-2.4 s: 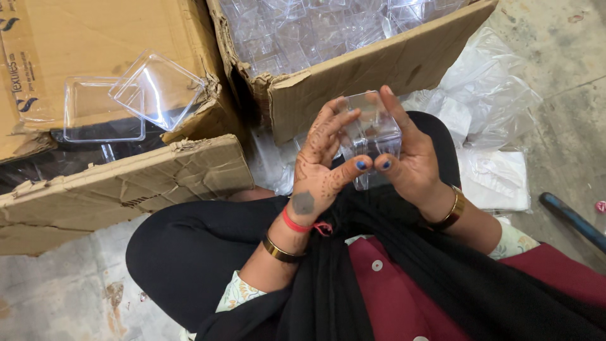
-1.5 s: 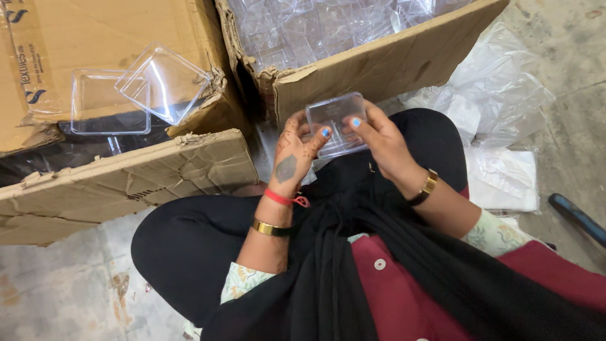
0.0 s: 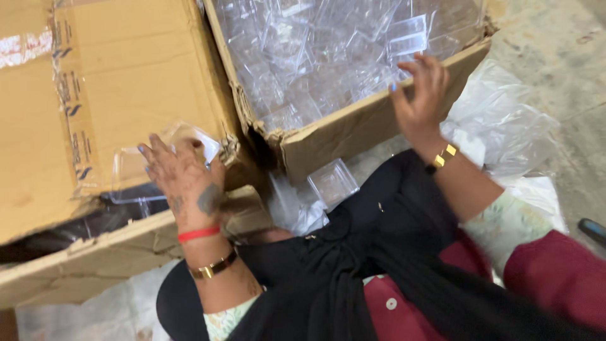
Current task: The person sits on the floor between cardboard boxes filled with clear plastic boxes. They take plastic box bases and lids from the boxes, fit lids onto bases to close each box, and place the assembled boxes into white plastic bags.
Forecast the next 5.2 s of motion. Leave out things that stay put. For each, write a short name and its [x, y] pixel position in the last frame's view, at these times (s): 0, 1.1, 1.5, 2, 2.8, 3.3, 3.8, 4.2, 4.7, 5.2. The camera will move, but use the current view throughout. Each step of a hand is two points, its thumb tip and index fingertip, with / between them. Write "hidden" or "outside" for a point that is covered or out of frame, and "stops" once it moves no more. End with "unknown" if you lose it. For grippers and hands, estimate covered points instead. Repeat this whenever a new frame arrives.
clear plastic lid: [187, 147] [189, 140] [190, 145] [346, 158] [334, 172] [340, 169] [335, 164] [351, 168] [335, 174] [336, 177]
clear plastic box base: hidden hidden [405, 86] [376, 146] [359, 149] [353, 162] [340, 164] [353, 163] [336, 176] [336, 179]
left hand: [223, 159]/[196, 142] [218, 149]/[185, 129] [226, 149]/[181, 134] [344, 175]/[321, 122] [346, 174]/[324, 130] [346, 172]/[323, 131] [325, 160]/[313, 137] [331, 153]/[332, 143] [334, 167]/[311, 171] [193, 171]/[143, 164]
right hand: [394, 87]/[401, 68] [358, 77]/[352, 64] [427, 86]/[425, 80] [392, 143]/[382, 126] [375, 167]/[366, 125] [366, 179]/[358, 135] [349, 195]/[354, 141] [365, 178]/[358, 151] [351, 164]/[346, 152] [390, 107]/[402, 77]

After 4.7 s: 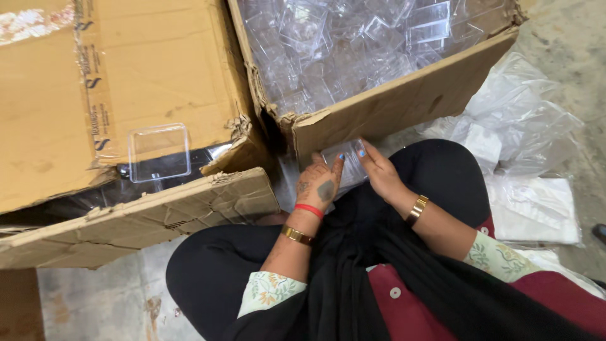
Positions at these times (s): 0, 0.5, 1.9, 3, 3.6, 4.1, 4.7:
clear plastic lid: [159, 152] [159, 152] [283, 138] [311, 146] [332, 154] [352, 167] [345, 155]
clear plastic box base: hidden hidden [378, 30] [335, 118] [376, 126] [360, 130] [368, 134]
left hand: [344, 155]/[320, 158] [205, 150]/[157, 141] [253, 157]/[254, 100] [314, 148]/[303, 93] [330, 155]/[313, 103] [381, 184]/[358, 122] [354, 156]/[328, 109]
right hand: [361, 154]/[357, 142] [405, 96]/[420, 65] [409, 44]/[403, 46] [378, 116]/[366, 116] [393, 115]/[379, 112] [395, 144]/[369, 121] [383, 169]/[381, 114]

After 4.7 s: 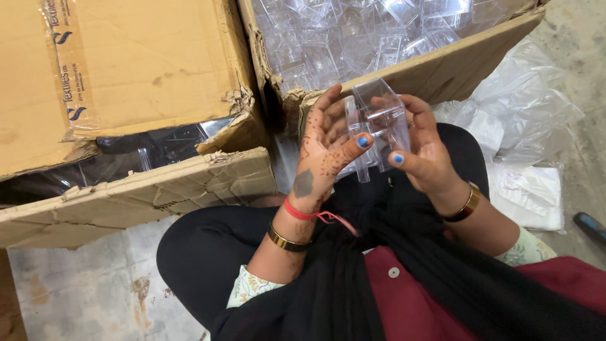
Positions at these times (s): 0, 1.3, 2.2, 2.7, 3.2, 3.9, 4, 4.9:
clear plastic lid: [357, 139] [371, 126] [358, 140] stops
clear plastic box base: [383, 118] [376, 123] [357, 143] stops
left hand: [367, 141]/[338, 86] [354, 127]/[343, 98] [259, 122]/[249, 124] [188, 138]/[165, 135] [168, 133]/[154, 135] [157, 136]/[149, 139] [151, 133]/[146, 134] [190, 98]/[162, 71]
right hand: [395, 156]/[395, 96] [369, 153]/[391, 108] [406, 101]/[409, 81] unknown

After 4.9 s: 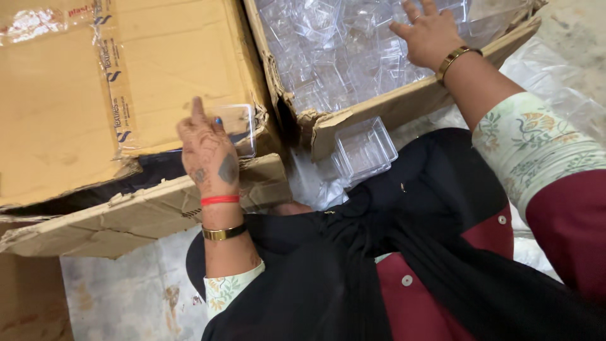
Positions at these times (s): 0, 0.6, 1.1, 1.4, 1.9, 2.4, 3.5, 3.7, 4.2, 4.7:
clear plastic lid: [230, 131] [245, 126] [273, 134] [328, 128] [347, 135] [353, 139] [356, 139] [353, 141] [345, 135] [360, 129]
clear plastic box base: hidden hidden hidden [349, 123] [371, 129] [372, 135] [373, 135] [370, 137] [354, 135] [366, 127]
left hand: [215, 118]/[191, 97] [273, 133]/[226, 107] [269, 136]/[245, 105] [336, 148]/[314, 103] [361, 161]/[327, 105] [363, 161]/[332, 104] [366, 164]/[338, 106] [361, 161]/[334, 106] [339, 142]/[320, 109] [346, 140]/[322, 105]
right hand: [414, 47]/[393, 27] [402, 32]/[407, 27] [435, 30]/[448, 7] [368, 176]/[399, 133] [381, 161]/[389, 102] [383, 163]/[387, 106] [386, 160]/[387, 106] [378, 164]/[383, 110] [343, 188]/[370, 119] [373, 157]/[381, 106]

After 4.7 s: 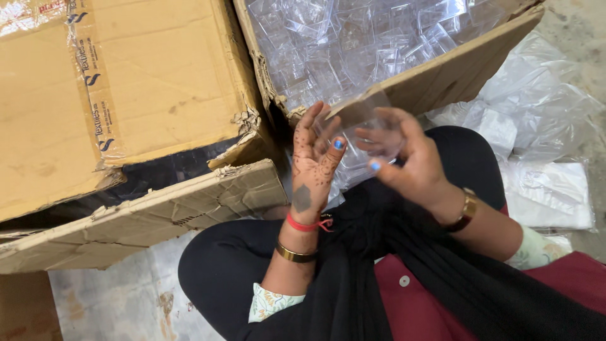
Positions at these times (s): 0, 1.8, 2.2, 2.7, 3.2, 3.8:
clear plastic box base: hidden hidden [474, 56] [486, 55] [474, 57] [457, 68]
left hand: [343, 144]/[317, 106] [188, 151]/[165, 148] [181, 127]/[158, 111] [175, 141]/[159, 125] [72, 163]/[44, 157] [78, 286]/[48, 274]

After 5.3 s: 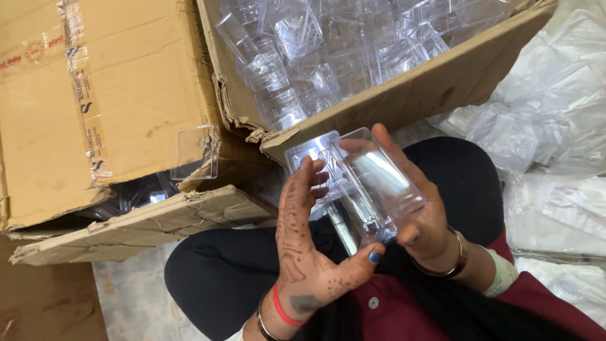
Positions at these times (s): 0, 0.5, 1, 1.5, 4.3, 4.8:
clear plastic box base: [381, 178] [374, 190] [345, 190] [314, 159] [320, 178] [320, 178]
clear plastic lid: [348, 204] [351, 204] [343, 194] [314, 156] [320, 176] [320, 176]
clear plastic lid: [196, 153] [196, 153] [196, 153] [196, 153] [399, 94] [393, 95]
left hand: [378, 253]/[304, 168] [379, 260]/[310, 171] [315, 221]/[293, 159] [287, 161]/[270, 140] unknown
right hand: [413, 238]/[377, 129] [408, 248]/[368, 135] [353, 236]/[351, 158] [343, 201]/[349, 128] [369, 138]/[431, 91] [367, 138]/[426, 84]

